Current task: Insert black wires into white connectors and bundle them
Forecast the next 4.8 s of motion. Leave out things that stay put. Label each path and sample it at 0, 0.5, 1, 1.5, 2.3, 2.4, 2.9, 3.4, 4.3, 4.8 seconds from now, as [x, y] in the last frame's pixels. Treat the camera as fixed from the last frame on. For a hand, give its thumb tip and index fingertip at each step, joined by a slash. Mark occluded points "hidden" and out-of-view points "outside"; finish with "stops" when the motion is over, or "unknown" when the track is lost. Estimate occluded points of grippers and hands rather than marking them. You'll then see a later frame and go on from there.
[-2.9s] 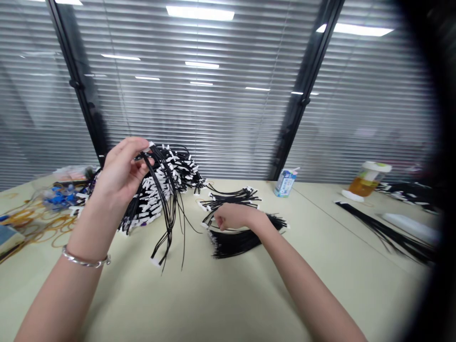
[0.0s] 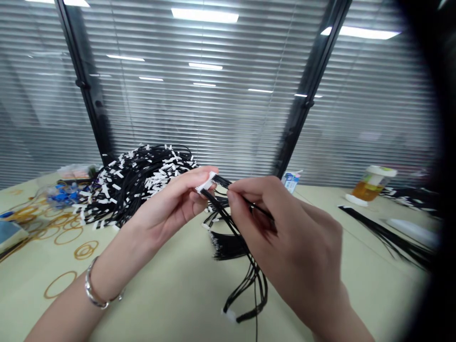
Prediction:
black wire harness with white connectors: [239, 237] [244, 248] [229, 213] [226, 211] [222, 208] [222, 208] [222, 206] [224, 210] [232, 232] [240, 230]
thin black wires with metal tips: [255, 207] [252, 206] [253, 210] [251, 212] [246, 216] [246, 216] [224, 191] [244, 201] [262, 264] [250, 230]
left hand: [210, 177]/[211, 171] [211, 176]/[211, 171] [210, 171]/[211, 164] [211, 175]/[213, 166] [214, 180]/[216, 172] [214, 181]/[217, 173] [216, 183]/[218, 175] [213, 176]/[214, 170] [217, 179]/[219, 174] [204, 167]/[204, 161]
right hand: [236, 197]/[235, 203] [235, 196]/[232, 199] [239, 197]/[234, 199] [238, 197]/[235, 201] [234, 201]/[230, 207] [236, 202]/[232, 208] [238, 199]/[232, 206] [229, 193]/[229, 197] [229, 197]/[230, 206] [237, 188]/[240, 193]

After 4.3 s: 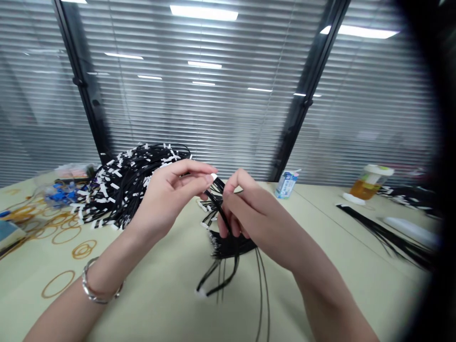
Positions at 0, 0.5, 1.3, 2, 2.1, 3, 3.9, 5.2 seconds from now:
black wire harness with white connectors: [229, 230] [238, 228] [234, 248] [233, 246] [234, 248] [226, 252] [218, 234] [218, 237]
thin black wires with metal tips: [259, 261] [248, 228] [240, 215] [239, 208] [240, 212] [225, 207] [209, 187] [216, 202]
left hand: [215, 177]/[217, 173] [202, 165]/[202, 159] [207, 172]/[207, 168] [209, 172]/[209, 168] [207, 173]/[209, 168] [212, 177]/[212, 172] [205, 170]/[206, 168] [201, 169]/[200, 169]
right hand: [228, 195]/[228, 204] [235, 186]/[238, 191] [232, 202]/[226, 202] [231, 196]/[227, 195] [230, 196]/[228, 198] [221, 200]/[228, 218] [211, 191]/[213, 187] [205, 194]/[209, 196]

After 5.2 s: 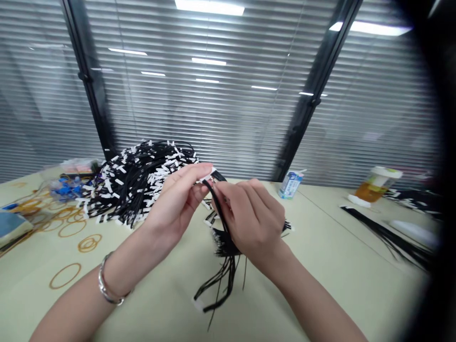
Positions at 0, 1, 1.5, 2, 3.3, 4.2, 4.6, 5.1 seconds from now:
black wire harness with white connectors: [227, 236] [232, 246] [230, 242] [227, 234] [183, 201] [216, 204] [251, 238] [248, 235]
thin black wires with metal tips: [226, 199] [232, 202] [213, 187] [226, 196] hidden hidden hidden hidden
thin black wires with metal tips: hidden hidden hidden hidden hidden [230, 168] [249, 200] [257, 204]
left hand: [211, 167]/[209, 167] [208, 171]/[205, 169] [214, 173]/[211, 175] [215, 172]/[211, 171] [165, 145]/[152, 146] [190, 156]/[186, 154] [210, 169]/[204, 162] [213, 172]/[208, 163]
right hand: [215, 192]/[218, 193] [221, 191]/[221, 196] [225, 191]/[220, 195] [217, 187]/[216, 186] [223, 228]/[226, 225] [235, 175]/[235, 177] [230, 189]/[229, 192] [238, 197]/[234, 202]

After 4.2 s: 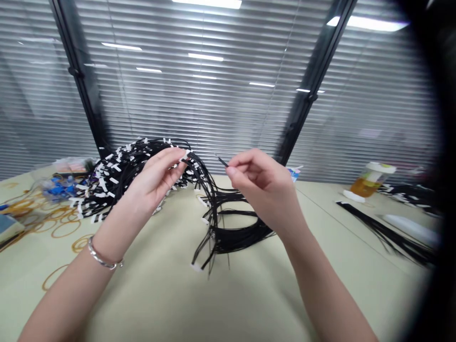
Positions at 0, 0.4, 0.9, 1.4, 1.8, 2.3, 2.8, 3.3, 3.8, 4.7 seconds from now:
black wire harness with white connectors: [212, 201] [246, 236] [242, 233] [239, 231] [237, 231] [237, 242] [234, 241] [221, 231] [219, 221] [221, 232]
thin black wires with metal tips: [225, 164] [244, 197] [252, 201] [257, 204] [252, 202] [221, 189] [219, 189] [210, 185] stops
left hand: [185, 153]/[180, 151] [204, 166]/[199, 159] [207, 169]/[202, 159] [208, 168]/[200, 162] [207, 166]/[199, 162] [207, 169]/[200, 158] [213, 169]/[203, 160] [212, 171]/[200, 163] [196, 160]/[187, 149] [204, 165]/[195, 155]
right hand: [230, 172]/[230, 174] [224, 186]/[224, 189] [232, 194]/[229, 200] [236, 197]/[233, 201] [242, 203]/[234, 208] [244, 208]/[239, 229] [234, 212]/[230, 226] [222, 202]/[218, 210] [224, 193]/[224, 197] [224, 193]/[225, 204]

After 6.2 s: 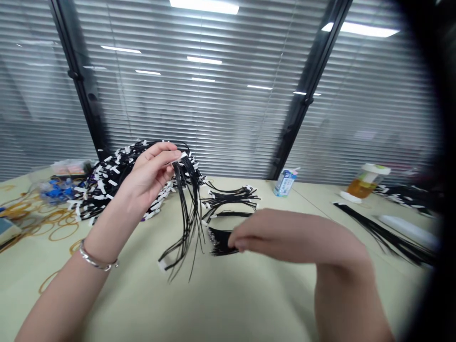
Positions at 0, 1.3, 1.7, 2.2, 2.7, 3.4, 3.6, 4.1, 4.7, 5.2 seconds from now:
black wire harness with white connectors: [190, 209] [187, 207] [189, 207] [199, 206] [215, 218] [232, 216] [232, 220] [231, 242] [232, 242] [235, 239]
thin black wires with metal tips: hidden hidden hidden [237, 223] [241, 164] [239, 185] [244, 193] [236, 199] [241, 208] [240, 205]
left hand: [183, 155]/[176, 149] [176, 151]/[166, 150] [176, 151]/[168, 149] [179, 154]/[174, 149] [199, 165]/[197, 154] [202, 165]/[198, 155] [201, 165]/[195, 156] [203, 171]/[194, 160] [199, 171]/[193, 158] [202, 176]/[192, 159]
right hand: [241, 228]/[251, 238] [229, 234]/[228, 229] [227, 233]/[228, 230] [218, 215]/[217, 213] [240, 162]/[233, 166] [221, 178]/[215, 182] [226, 184]/[220, 187] [232, 191]/[227, 207] [233, 196]/[224, 194] [233, 190]/[230, 206]

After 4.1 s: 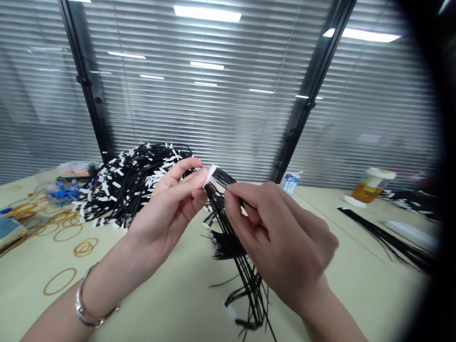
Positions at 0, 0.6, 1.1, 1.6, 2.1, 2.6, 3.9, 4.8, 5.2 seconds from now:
black wire harness with white connectors: [236, 245] [237, 245] [240, 242] [241, 240] [233, 233] [224, 216] [195, 211] [211, 223] [210, 267]
thin black wires with metal tips: [241, 202] [245, 212] [244, 208] [242, 210] [237, 198] [236, 181] [259, 237] [271, 250] [272, 248]
left hand: [208, 175]/[199, 164] [204, 175]/[198, 162] [208, 180]/[197, 163] [209, 175]/[201, 166] [207, 169]/[198, 164] [200, 165]/[193, 160] [184, 160]/[175, 152] [204, 171]/[203, 165] [230, 208]/[237, 202]
right hand: [236, 195]/[231, 210] [238, 199]/[229, 197] [238, 194]/[235, 209] [231, 193]/[230, 198] [224, 189]/[221, 190] [242, 189]/[236, 171] [228, 185]/[227, 173] [236, 170]/[236, 157] [232, 169]/[231, 163]

